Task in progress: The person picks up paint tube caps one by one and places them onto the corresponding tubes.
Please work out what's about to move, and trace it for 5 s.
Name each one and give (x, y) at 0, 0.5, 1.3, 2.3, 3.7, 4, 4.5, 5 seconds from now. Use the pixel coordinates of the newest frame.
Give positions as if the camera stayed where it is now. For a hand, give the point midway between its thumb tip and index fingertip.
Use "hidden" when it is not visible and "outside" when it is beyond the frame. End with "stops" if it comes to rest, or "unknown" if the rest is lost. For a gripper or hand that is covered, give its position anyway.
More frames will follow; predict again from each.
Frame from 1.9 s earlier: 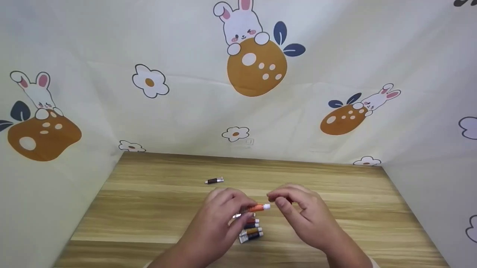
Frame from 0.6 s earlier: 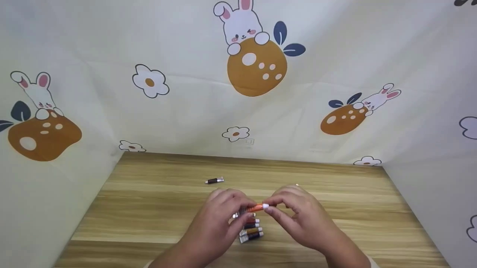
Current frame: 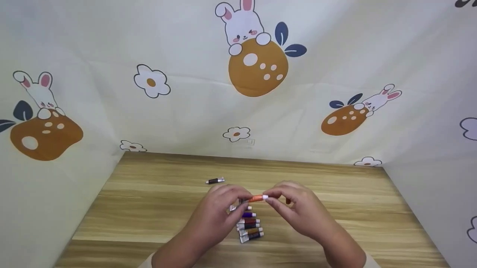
orange paint tube: (252, 199) (240, 196) (232, 201) (237, 205) stops
dark brown paint tube: (215, 181) (215, 181) (215, 181) (215, 181) (214, 186) (212, 191) (211, 186) (214, 176)
small white cap: (265, 197) (250, 193) (240, 200) (245, 205) stops
left hand: (248, 204) (236, 200) (227, 205) (229, 210) (213, 191) (211, 195) (210, 188) (216, 177)
right hand: (261, 199) (279, 179) (292, 175) (292, 189) (293, 190) (293, 191) (292, 188) (288, 181)

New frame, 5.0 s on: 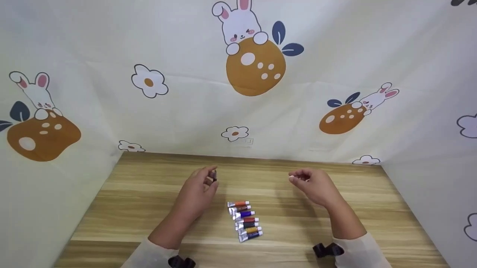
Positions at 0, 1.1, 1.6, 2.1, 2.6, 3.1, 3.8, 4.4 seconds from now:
dark brown paint tube: (212, 176) (233, 186) (240, 196) (247, 207) (249, 209) (251, 211) (246, 203) (249, 208)
small white cap: (291, 176) (288, 178) (284, 189) (277, 202) (269, 209) (267, 210) (263, 202) (266, 207)
left hand: (215, 176) (233, 190) (238, 202) (245, 212) stops
right hand: (287, 180) (285, 180) (280, 192) (273, 205) (265, 213) (264, 215) (264, 209) (261, 211)

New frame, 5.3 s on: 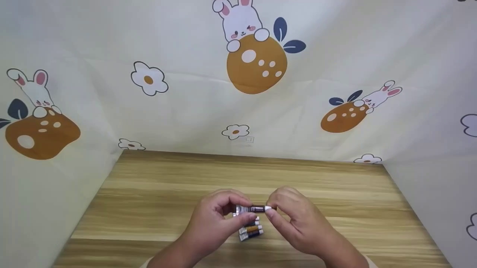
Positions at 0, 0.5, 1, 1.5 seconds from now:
dark brown paint tube: (252, 209) (249, 192) (234, 196) (227, 198)
small white cap: (268, 208) (263, 192) (244, 195) (235, 197)
left hand: (251, 213) (243, 197) (227, 200) (219, 204)
right hand: (264, 214) (261, 196) stops

